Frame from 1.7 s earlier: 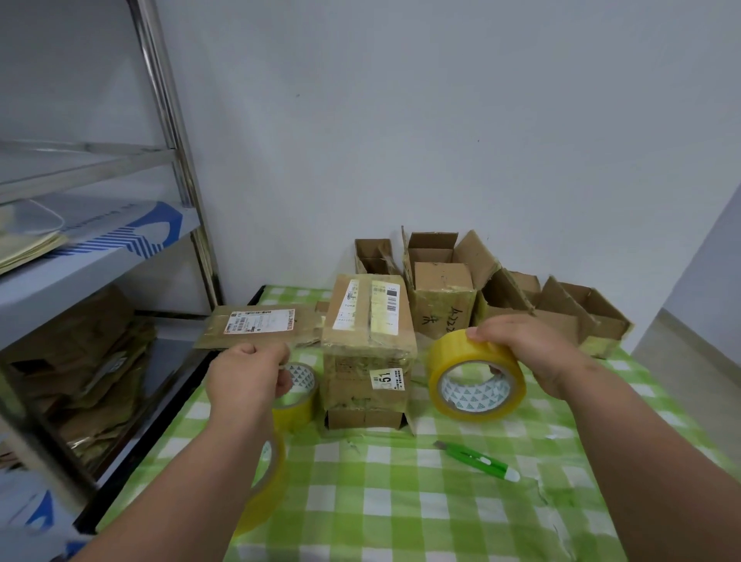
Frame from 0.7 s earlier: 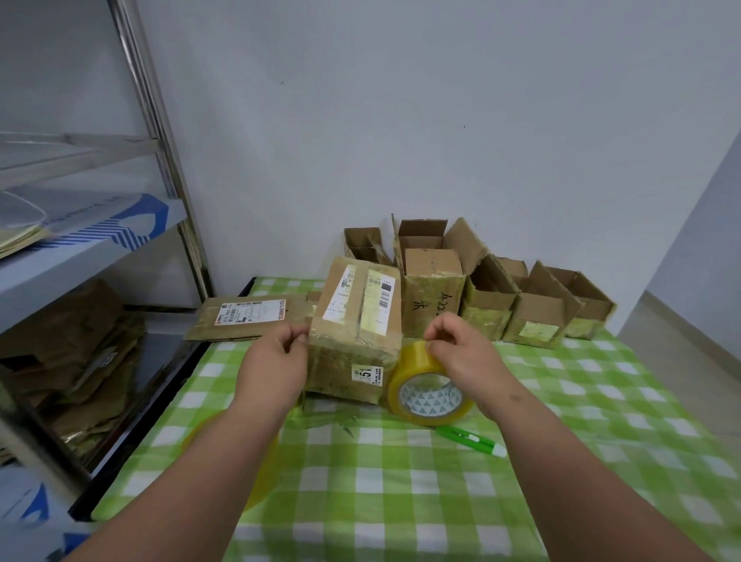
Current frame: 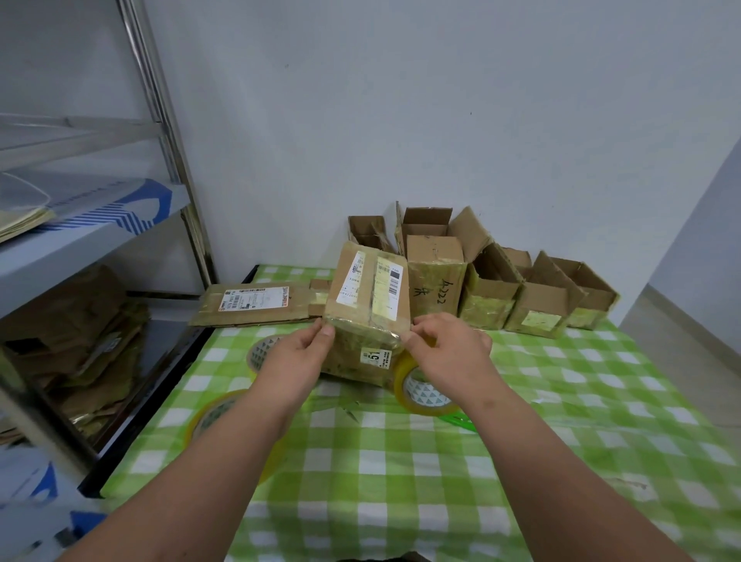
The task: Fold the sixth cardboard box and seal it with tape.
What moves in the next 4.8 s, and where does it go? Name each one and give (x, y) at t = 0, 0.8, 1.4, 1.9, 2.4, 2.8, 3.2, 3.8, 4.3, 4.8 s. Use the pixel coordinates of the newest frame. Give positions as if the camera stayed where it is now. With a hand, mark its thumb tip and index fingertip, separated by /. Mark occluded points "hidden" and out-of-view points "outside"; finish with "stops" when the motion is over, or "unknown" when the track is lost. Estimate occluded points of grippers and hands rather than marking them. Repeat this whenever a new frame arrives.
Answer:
cardboard box with white shipping labels: (366, 313) (366, 313) (368, 313) (368, 313) (367, 314) (368, 314) (360, 323) (354, 326) (391, 323) (393, 328)
yellow packing tape roll: (426, 382) (421, 383) (416, 382) (415, 382) (415, 383) (417, 383) (431, 381) (425, 380) (396, 418) (376, 417)
left hand: (327, 324)/(326, 319) (321, 331)/(325, 317) (329, 333)/(326, 315) (327, 322)/(332, 325) (322, 325)/(336, 326) (338, 316)/(335, 325) (326, 326)/(322, 344) (315, 332)/(319, 341) (331, 312)/(321, 313) (356, 344)/(344, 307)
right hand: (407, 326)/(405, 339) (403, 337)/(403, 338) (406, 335)/(406, 340) (406, 335)/(409, 349) (396, 327)/(410, 350) (400, 338)/(410, 347) (394, 336)/(396, 340) (398, 365)/(417, 326) (385, 417)/(392, 359) (382, 414)/(383, 394)

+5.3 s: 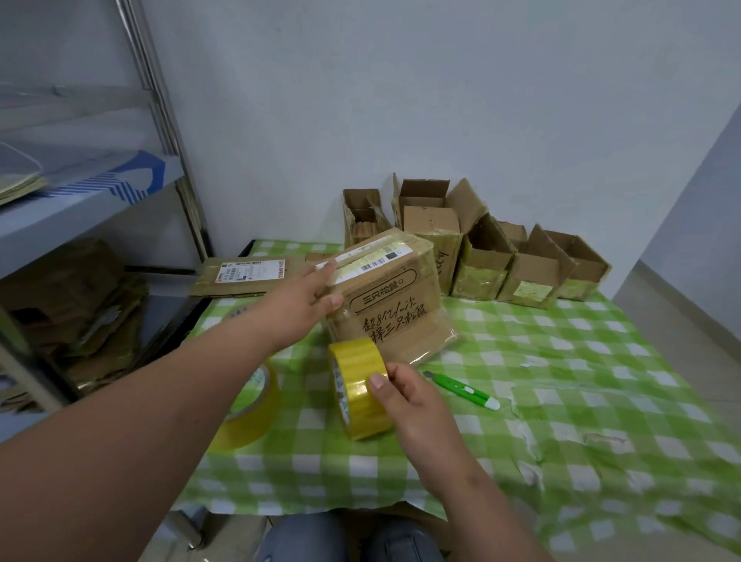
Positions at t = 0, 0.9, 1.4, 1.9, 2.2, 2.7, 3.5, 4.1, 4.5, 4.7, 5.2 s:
yellow packing tape roll: (360, 387) (365, 392) (365, 391) (364, 392) (364, 390) (364, 392) (362, 395) (365, 399) (363, 397) (363, 397) (378, 392)
green utility knife: (462, 389) (453, 386) (435, 340) (369, 327) (357, 329) (350, 329) (427, 356) (445, 363) (459, 368) (459, 368) hidden
left hand: (340, 294)/(333, 260) (343, 331)/(338, 346) (345, 336)/(340, 345) (344, 332)/(342, 345) (342, 333)/(340, 345) (342, 337)/(340, 346) (341, 347)/(338, 347) (348, 346)/(348, 347) (347, 311)/(334, 268) (357, 315)/(353, 285) (361, 321)/(348, 275)
right hand: (370, 375)/(360, 380) (463, 389)/(459, 371) (429, 341)/(425, 339) (374, 323)/(367, 325) (368, 320)/(361, 323) (359, 320)/(357, 327) (435, 355)/(431, 341) (346, 340)/(355, 345) (353, 339)/(355, 342) (356, 342)/(357, 343) (385, 339)/(389, 341)

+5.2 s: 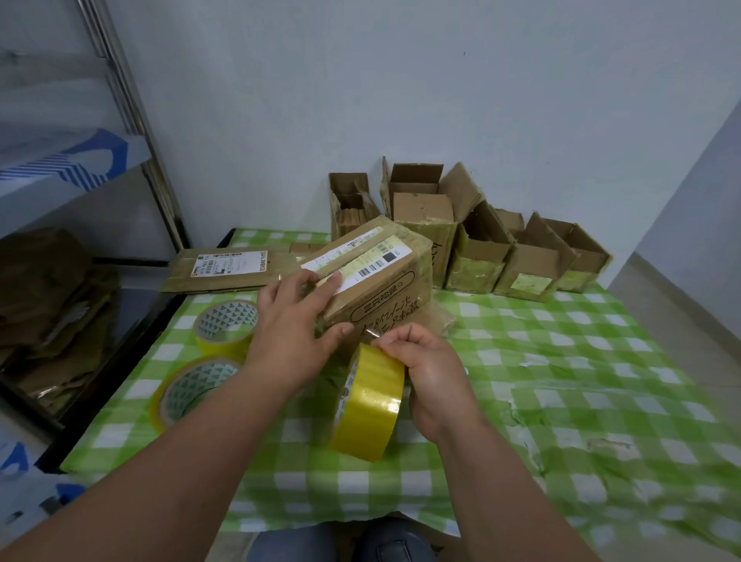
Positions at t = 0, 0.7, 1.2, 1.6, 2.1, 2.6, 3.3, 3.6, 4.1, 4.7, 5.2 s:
cardboard box with white shipping labels: (370, 285) (347, 315) (342, 336) (363, 340) (366, 348) (366, 348) (366, 348) (366, 348) (366, 348) (366, 348) (379, 354)
yellow packing tape roll: (368, 402) (422, 368) (438, 429) (463, 435) (466, 436) (468, 392) (498, 412) (473, 430) (455, 425) (450, 422) (446, 419)
left hand: (349, 321)/(335, 271) (287, 300)/(297, 265) (249, 341)/(292, 302) (315, 301)/(333, 275) (477, 340)/(460, 337) (437, 293)/(432, 308) (469, 206)/(473, 213) (449, 204)/(456, 209) (439, 239)/(432, 244) (428, 267)/(422, 274) (428, 265)/(420, 278)
right hand: (375, 342)/(380, 346) (422, 309)/(430, 309) (434, 358)/(440, 359) (453, 355)/(464, 364) (453, 340)/(460, 349) (525, 340)/(501, 319) (488, 421)/(465, 386) (465, 463)/(451, 414) (467, 435)/(447, 409) (462, 433)/(448, 412) (456, 434)/(444, 410)

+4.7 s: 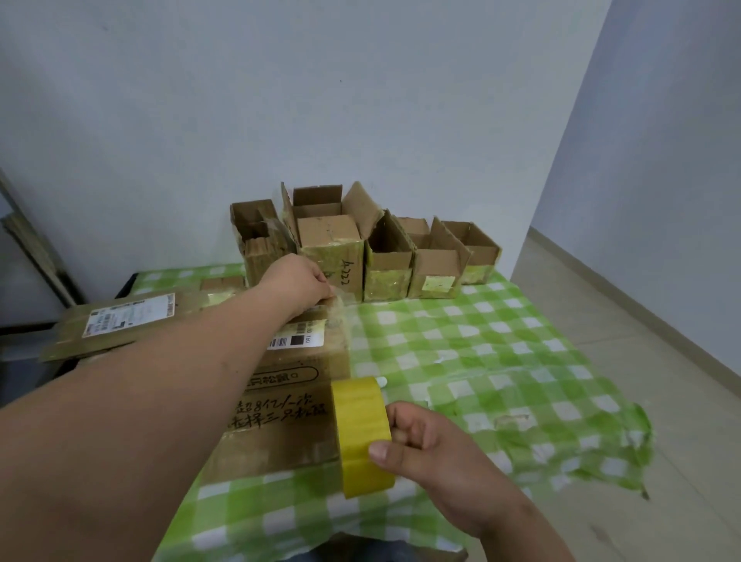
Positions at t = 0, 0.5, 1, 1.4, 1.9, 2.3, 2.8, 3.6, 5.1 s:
cardboard box with white shipping labels: (289, 382) (285, 386) (283, 382) (279, 382) (275, 381) (275, 382) (274, 388) (260, 387) (262, 381)
green utility knife: (381, 381) (381, 381) (381, 381) (381, 381) hidden hidden hidden hidden (403, 361)
left hand: (333, 287)/(328, 294) (333, 285)/(326, 298) (339, 298)/(334, 308) (339, 298)/(333, 304) (326, 296)/(331, 302) (329, 304)/(329, 300) (328, 330)/(331, 313) (332, 353)/(318, 313) (340, 379)/(336, 390)
right hand: (365, 448)/(355, 429) (362, 448)/(352, 427) (374, 461)/(383, 448) (362, 319)/(357, 293) (329, 307)/(334, 299) (348, 305)/(348, 291) (353, 343)/(350, 344) (362, 362)/(360, 375) (413, 388)/(413, 372)

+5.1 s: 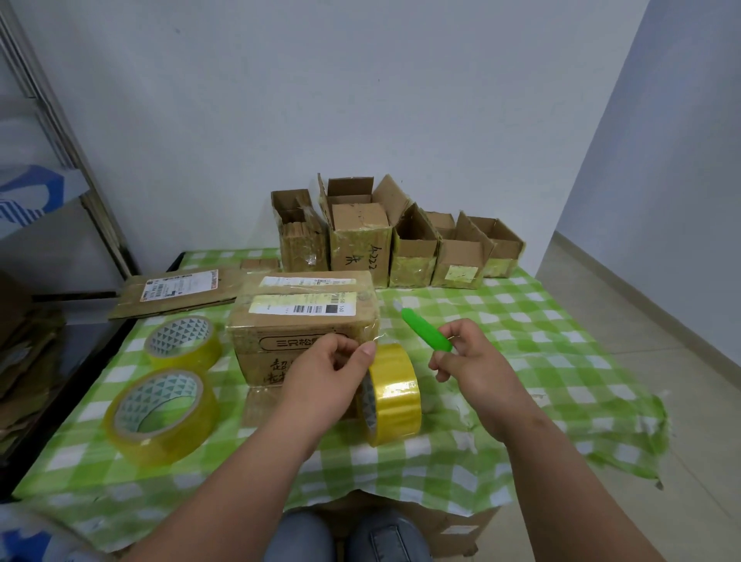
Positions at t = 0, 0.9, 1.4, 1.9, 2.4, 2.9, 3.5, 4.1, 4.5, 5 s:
yellow packing tape roll: (389, 393) (386, 394) (380, 395) (379, 393) (380, 395) (382, 400) (382, 403) (379, 403) (379, 396) (372, 400)
green utility knife: (426, 330) (404, 333) (406, 334) (450, 333) (409, 366) hidden hidden (445, 371) stops
left hand: (369, 339)/(364, 350) (378, 353)/(371, 343) (371, 353)/(371, 347) (366, 351)/(366, 347) (368, 354)/(369, 346) (372, 364)/(370, 352) (374, 368)/(377, 349) (371, 365)/(361, 340) (370, 355)/(346, 322) (367, 348)/(377, 344)
right hand: (434, 356)/(435, 341) (410, 326)/(405, 336) (415, 326)/(413, 339) (458, 335)/(436, 350) (408, 351)/(402, 348) (378, 342)/(376, 350) (378, 354)/(377, 356) (383, 335)/(377, 350) (379, 318)/(377, 332) (376, 324)/(392, 293)

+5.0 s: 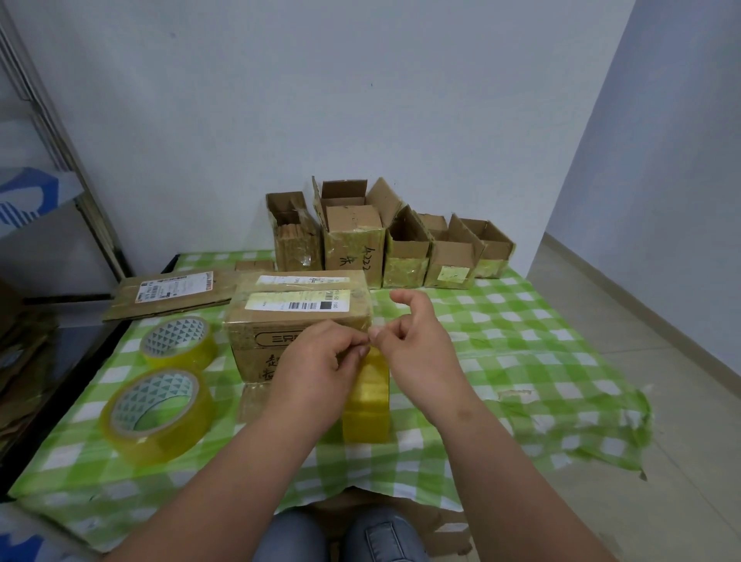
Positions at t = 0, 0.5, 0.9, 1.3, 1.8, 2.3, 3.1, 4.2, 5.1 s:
cardboard box with white shipping labels: (296, 331) (296, 331) (296, 331) (296, 331) (302, 332) (305, 337) (300, 334) (308, 339) (314, 344)
yellow packing tape roll: (366, 396) (355, 397) (371, 388) (391, 371) (461, 317) (465, 343) stops
left hand: (361, 345)/(371, 341) (351, 333)/(355, 343) (370, 332)/(373, 342) (363, 312)/(367, 286) (384, 320)/(374, 294) (369, 320)/(376, 295) (360, 317)/(369, 284) (262, 313)/(245, 293) (258, 297)/(249, 289)
right hand: (370, 322)/(385, 292) (358, 338)/(359, 329) (377, 332)/(380, 331) (397, 331)/(401, 338) (456, 304)/(452, 308) (391, 343)/(386, 317) (367, 334)/(372, 310) (365, 306)/(379, 279) (361, 295)/(377, 278)

